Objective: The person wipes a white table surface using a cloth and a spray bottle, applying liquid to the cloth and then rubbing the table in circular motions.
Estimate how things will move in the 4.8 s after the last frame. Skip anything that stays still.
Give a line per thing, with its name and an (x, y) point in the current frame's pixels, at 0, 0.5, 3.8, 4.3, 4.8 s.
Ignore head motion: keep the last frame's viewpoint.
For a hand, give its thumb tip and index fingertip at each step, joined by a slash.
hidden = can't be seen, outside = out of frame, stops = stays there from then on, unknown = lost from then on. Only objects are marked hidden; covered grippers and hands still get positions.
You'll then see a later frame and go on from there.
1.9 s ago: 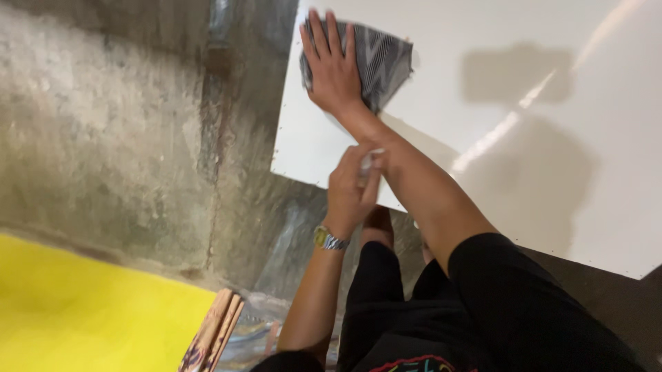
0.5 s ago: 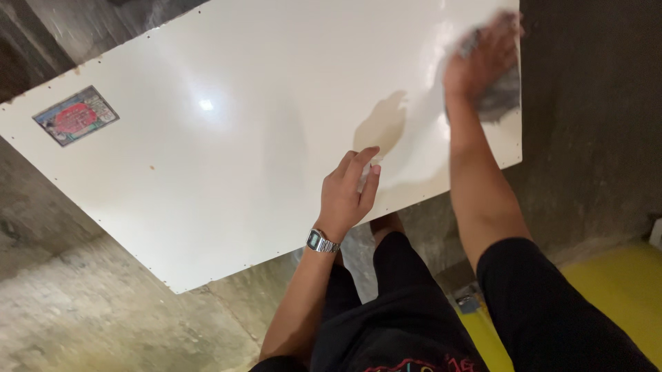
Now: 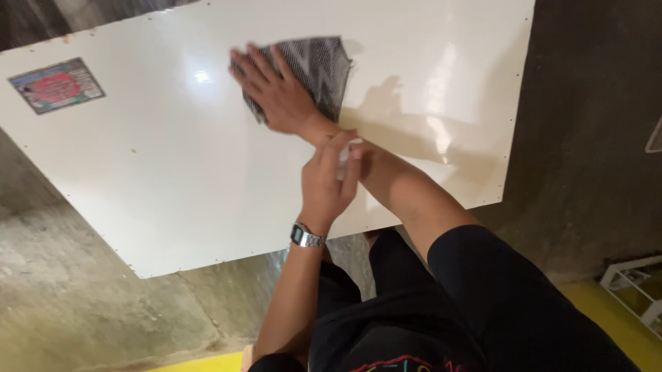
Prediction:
grey patterned cloth: (303, 79) (506, 42) hidden (305, 126) (219, 142)
small clear spray bottle: (346, 157) (418, 145) (163, 257) stops
left hand: (358, 150)/(354, 130) (430, 135)/(432, 115) (164, 249)/(149, 242) (165, 246)/(148, 239) (169, 249)/(150, 241)
right hand: (263, 100)/(233, 66) (459, 6)/outside unknown

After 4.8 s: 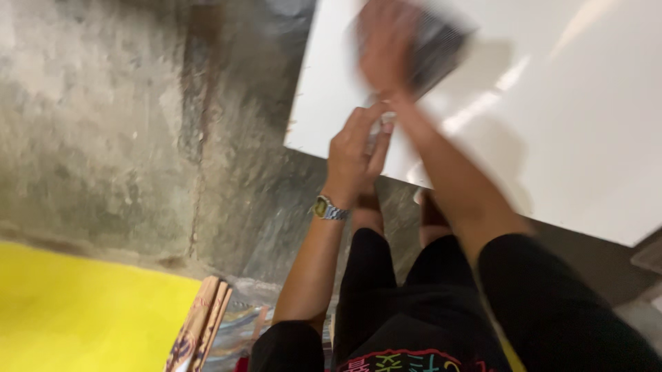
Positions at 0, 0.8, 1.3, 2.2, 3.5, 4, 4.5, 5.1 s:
grey patterned cloth: (419, 50) (591, 174) (453, 94) (557, 212) (353, 91) (486, 158) (357, 102) (548, 180)
small clear spray bottle: (376, 132) (477, 165) (568, 173) (623, 216) (344, 182) (362, 186) (354, 193) (398, 201)
left hand: (387, 125)/(386, 101) (491, 157)/(503, 139) (564, 179)/(614, 168) (613, 222)/(660, 212) (351, 176)/(350, 164) (369, 183)/(369, 169) (362, 185)/(360, 172) (406, 197)/(408, 183)
right hand: (368, 24)/outside (615, 138)/(646, 138) (402, 72)/(418, 42) (537, 173)/(572, 168) (299, 88)/(297, 81) (459, 130)/(484, 112) (314, 105)/(308, 65) (526, 145)/(565, 137)

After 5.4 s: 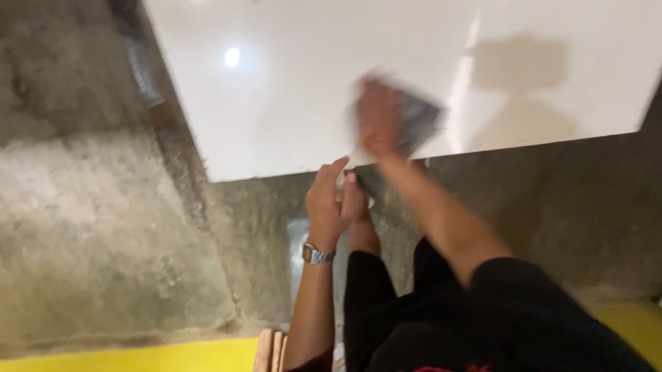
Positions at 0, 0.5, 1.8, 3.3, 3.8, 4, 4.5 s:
grey patterned cloth: (403, 118) (550, 135) (616, 81) (622, 7) (598, 121) (618, 88) outside
small clear spray bottle: (341, 184) (483, 144) (634, 33) (633, 27) (555, 51) (492, 78) (443, 88)
left hand: (351, 173)/(345, 157) (491, 140)/(493, 122) (642, 31)/(652, 5) (644, 21)/outside (567, 45)/(575, 20) (503, 69)/(502, 47) (455, 77)/(455, 55)
right hand: (362, 106)/(367, 81) (513, 113)/(544, 89) (577, 49)/(616, 26) outside (558, 97)/(592, 75) (589, 48)/(634, 30) outside

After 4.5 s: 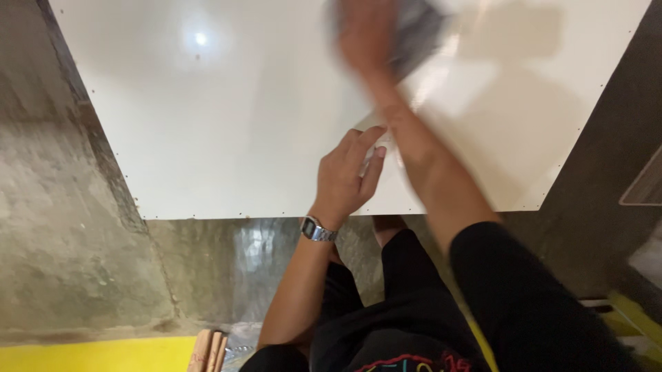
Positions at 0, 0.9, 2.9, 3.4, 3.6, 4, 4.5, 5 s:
grey patterned cloth: (401, 27) (333, 35) hidden (252, 106) (244, 127) (223, 178) (425, 100) (218, 143)
small clear spray bottle: (368, 158) (158, 223) (152, 190) (149, 208) (150, 216) (166, 217) (201, 206) (195, 211)
left hand: (380, 149)/(381, 129) (168, 208)/(159, 187) (155, 183)/(138, 169) (154, 199)/(140, 186) (155, 206)/(139, 194) (173, 209)/(159, 197) (209, 197)/(196, 184) (203, 202)/(193, 186)
right hand: (346, 16)/outside (302, 20)/outside unknown

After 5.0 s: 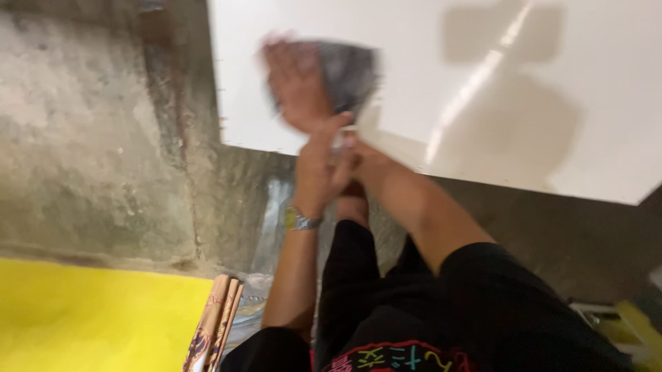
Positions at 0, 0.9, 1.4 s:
grey patterned cloth: (333, 76) (632, 160) (576, 142)
small clear spray bottle: (339, 147) (547, 177) (604, 181)
left hand: (350, 138)/(346, 116) (555, 175)/(565, 157) (611, 180)/(619, 162)
right hand: (274, 79)/(268, 48) (617, 126)/(656, 118) (535, 138)/(572, 97)

